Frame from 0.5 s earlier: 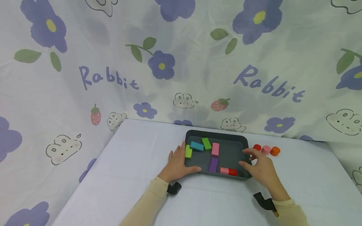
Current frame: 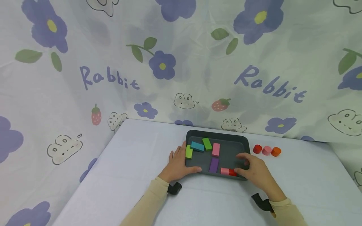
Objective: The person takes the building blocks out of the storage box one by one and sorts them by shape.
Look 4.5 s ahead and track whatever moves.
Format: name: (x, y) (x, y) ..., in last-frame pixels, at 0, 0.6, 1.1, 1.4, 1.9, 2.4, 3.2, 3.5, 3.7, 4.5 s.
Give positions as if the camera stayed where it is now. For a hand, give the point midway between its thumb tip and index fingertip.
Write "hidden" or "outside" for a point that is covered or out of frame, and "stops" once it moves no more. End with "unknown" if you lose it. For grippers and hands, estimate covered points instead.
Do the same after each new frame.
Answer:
red cylinder block: (232, 172) (232, 172) (233, 171) (233, 170) (234, 167) (236, 162) (247, 154) (250, 152) (253, 150) (260, 148)
right hand: (231, 165) (228, 168) (228, 171) (226, 171) (227, 169) (229, 164) (242, 156) (244, 154) (248, 153) (258, 150)

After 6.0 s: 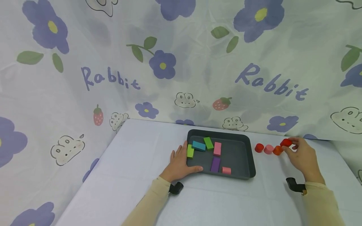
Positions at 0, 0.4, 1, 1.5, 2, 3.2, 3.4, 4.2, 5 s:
red cylinder block: (286, 143) (290, 145) (290, 149) (288, 150) stops
right hand: (283, 144) (287, 146) (287, 151) (286, 153) (286, 154) (270, 148) (266, 147) (244, 154) (229, 160)

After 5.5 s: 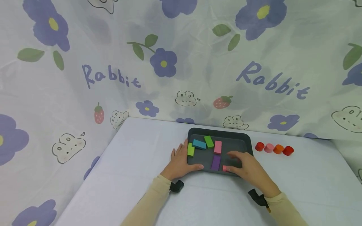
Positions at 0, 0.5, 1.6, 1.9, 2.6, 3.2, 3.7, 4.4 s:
pink cylinder block: (225, 168) (225, 168) (227, 166) (228, 165) (233, 159) (243, 153) (253, 148) (268, 143)
right hand: (221, 163) (219, 165) (219, 166) (219, 166) (225, 161) (235, 155) (245, 149) (262, 144)

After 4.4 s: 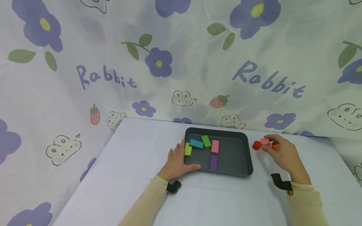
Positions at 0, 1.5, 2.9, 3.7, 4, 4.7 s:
pink cylinder block: (265, 142) (296, 142) (296, 150) stops
right hand: (259, 143) (292, 140) (292, 150) (293, 146) (286, 142) (263, 139)

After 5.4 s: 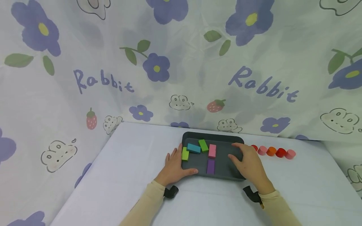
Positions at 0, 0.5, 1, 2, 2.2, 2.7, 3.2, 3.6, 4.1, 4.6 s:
purple rectangular block: (210, 166) (210, 166) (211, 166) (212, 165) (212, 165) (216, 162) (216, 162) (218, 161) (225, 158) (234, 155)
right hand: (226, 152) (210, 159) (205, 164) (205, 166) (206, 166) (209, 162) (209, 164) (211, 163) (217, 160) (225, 158)

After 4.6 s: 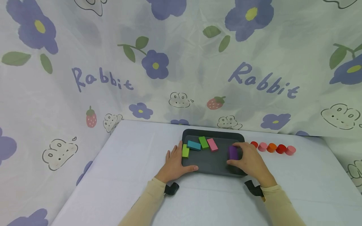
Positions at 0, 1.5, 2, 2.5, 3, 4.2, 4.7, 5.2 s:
purple rectangular block: (234, 153) (253, 149) (257, 151) (256, 154) (254, 157) stops
right hand: (225, 155) (246, 150) (250, 152) (249, 157) (248, 160) (249, 158) (249, 153) (240, 149)

